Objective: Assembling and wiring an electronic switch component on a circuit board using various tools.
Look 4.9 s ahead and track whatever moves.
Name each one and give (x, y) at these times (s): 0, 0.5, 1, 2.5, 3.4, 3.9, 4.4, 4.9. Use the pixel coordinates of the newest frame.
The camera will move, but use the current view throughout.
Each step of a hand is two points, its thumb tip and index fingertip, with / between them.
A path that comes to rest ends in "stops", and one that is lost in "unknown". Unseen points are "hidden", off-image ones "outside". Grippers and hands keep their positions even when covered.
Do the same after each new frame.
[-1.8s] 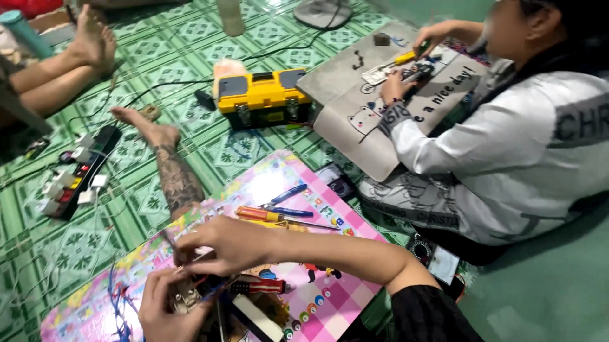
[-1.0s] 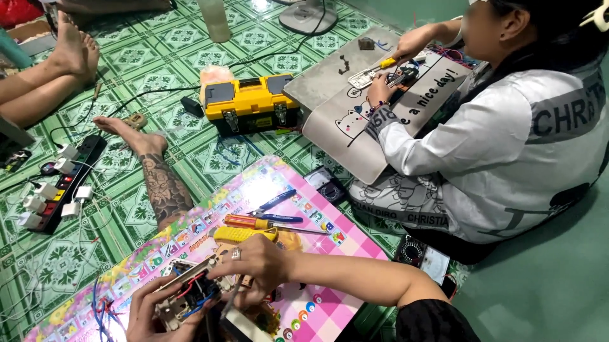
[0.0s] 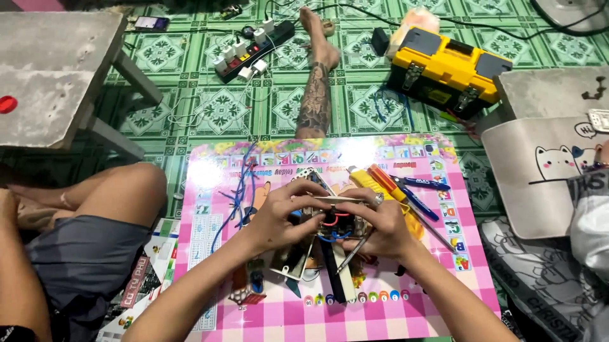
white switch housing with red and blue wires: (335, 220) (332, 223) (332, 226) (380, 194) (407, 186) (392, 203) (385, 212) (387, 205)
thin metal screwdriver: (351, 254) (354, 255) (352, 260) (405, 227) (414, 216) (398, 234) (393, 237) (395, 232)
left hand: (323, 214)/(328, 208) (325, 210)/(325, 212) (325, 216)/(325, 214) (300, 201)/(302, 197) (367, 184)/(373, 183) (381, 184)/(404, 170) (369, 192)/(410, 179) (381, 194)/(387, 184)
right hand: (336, 239)/(337, 209) (335, 240)/(334, 211) (336, 241)/(334, 212) (379, 211)/(389, 179) (397, 200)/(419, 174) (379, 219)/(392, 188) (378, 225)/(385, 196) (381, 218)/(390, 186)

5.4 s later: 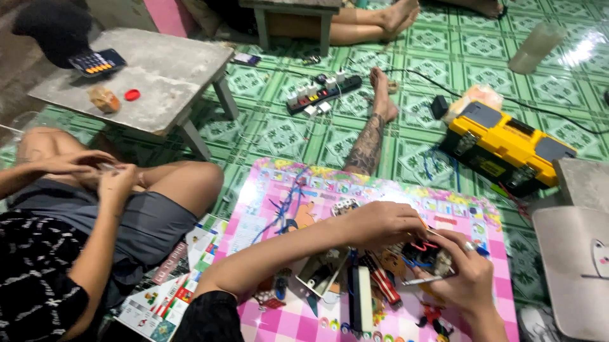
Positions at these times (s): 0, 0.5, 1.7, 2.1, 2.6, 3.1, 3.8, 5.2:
white switch housing with red and blue wires: (422, 255) (425, 252) (417, 255) (411, 259) (421, 251) (408, 257) (393, 265) (383, 264)
thin metal screwdriver: (424, 280) (435, 286) (422, 286) (424, 291) (432, 287) (422, 290) (402, 302) (407, 304)
left hand: (417, 239)/(423, 236) (419, 263)/(437, 239) (411, 241)/(416, 238) (401, 228)/(403, 224) (359, 214)/(357, 218) (315, 260)/(323, 260) (382, 269)/(399, 248) (379, 273)/(392, 250)
right hand: (414, 265)/(429, 238) (415, 266)/(437, 239) (410, 273)/(423, 243) (407, 276)/(419, 244) (419, 268)/(435, 243) (404, 271)/(418, 245) (389, 285)/(399, 253) (394, 277)/(398, 253)

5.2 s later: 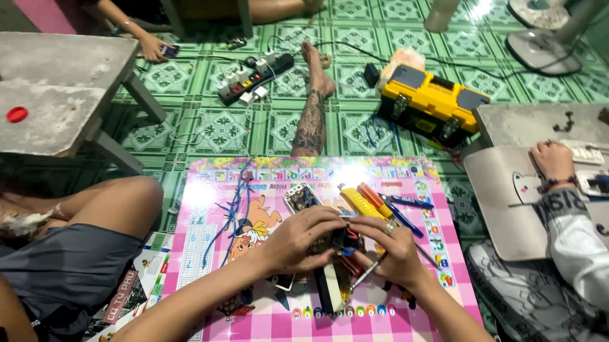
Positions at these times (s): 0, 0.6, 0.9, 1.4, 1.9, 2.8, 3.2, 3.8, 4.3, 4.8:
white switch housing with red and blue wires: (339, 240) (357, 232) (360, 237) (347, 223) (347, 227) (334, 209) (332, 209) (332, 212) (332, 220) (331, 225)
thin metal screwdriver: (366, 273) (376, 262) (368, 267) (371, 259) (381, 257) (374, 220) (374, 218) (370, 217) hidden hidden
left hand: (336, 250)/(344, 225) (355, 246)/(364, 217) (357, 244)/(365, 223) (351, 236)/(353, 212) (352, 239)/(352, 213) (343, 224)/(340, 202) (340, 220)/(342, 199) (341, 221)/(343, 200) (343, 229)/(347, 207) (348, 234)/(348, 213)
right hand: (351, 250)/(351, 227) (365, 239)/(371, 224) (366, 248)/(369, 228) (361, 233)/(361, 232) (366, 226)/(370, 223) (378, 222)/(376, 218) (378, 219)/(376, 214) (381, 223)/(377, 220) (371, 220)/(368, 222) (374, 217)/(373, 223)

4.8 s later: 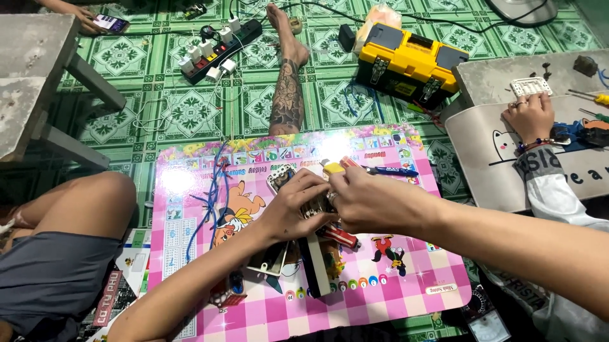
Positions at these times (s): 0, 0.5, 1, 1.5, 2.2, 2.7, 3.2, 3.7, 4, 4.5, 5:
white switch housing with red and blue wires: (317, 203) (317, 203) (315, 202) (316, 205) (317, 205) (328, 207) (330, 206) (336, 211) (333, 211) (336, 213) (333, 218)
thin metal screwdriver: hidden hidden hidden hidden hidden (352, 149) (350, 155) (362, 168) (376, 177) (396, 188) (395, 202)
left hand: (335, 211)/(333, 189) (333, 214)/(333, 194) (332, 212)/(332, 193) (337, 218)/(332, 191) (338, 220)/(333, 194) (339, 219)/(331, 196) (339, 218)/(341, 192) (345, 220)/(334, 202) (338, 215)/(336, 196) (332, 200)/(346, 189) (340, 210)/(345, 200)
right hand: (360, 191)/(359, 197) (358, 189)/(359, 192) (361, 194)/(359, 197) (358, 189)/(359, 198) (359, 181)/(360, 195) (381, 159)/(368, 155) (364, 175)/(365, 171) (379, 191)/(373, 173) (389, 184)/(377, 176) (413, 181)/(392, 190) (404, 200)/(386, 204)

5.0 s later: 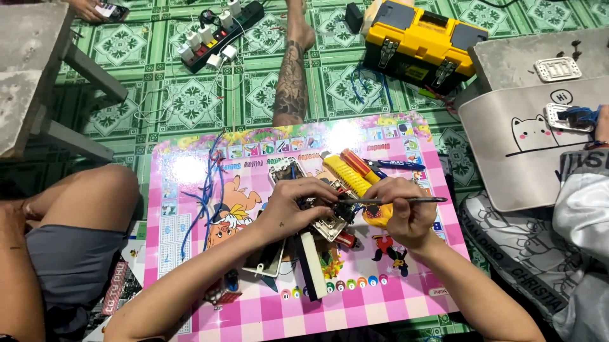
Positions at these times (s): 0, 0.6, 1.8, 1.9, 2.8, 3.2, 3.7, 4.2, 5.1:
thin metal screwdriver: (393, 200) (404, 202) (395, 204) (394, 206) (382, 214) (376, 210) (378, 209) (382, 207) (377, 213)
right hand: (402, 198)/(384, 202) (384, 220)/(392, 203) (380, 202)/(388, 196) (377, 204)/(385, 200) (362, 209)/(362, 215) (354, 207)/(362, 206) (354, 210)/(364, 210) (355, 210)/(361, 202) (358, 214)/(355, 207)

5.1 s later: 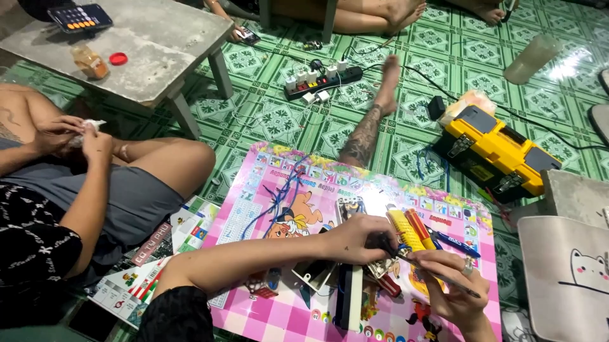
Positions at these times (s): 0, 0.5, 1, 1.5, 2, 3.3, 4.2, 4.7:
thin metal screwdriver: (441, 276) (448, 271) (446, 272) (446, 270) (442, 270) (447, 270) (444, 264) (444, 272)
right hand: (418, 271)/(422, 263) (417, 264)/(425, 259) (419, 267)/(426, 262) (419, 264)/(425, 259) (419, 261)/(419, 259) (419, 268)/(435, 253) stops

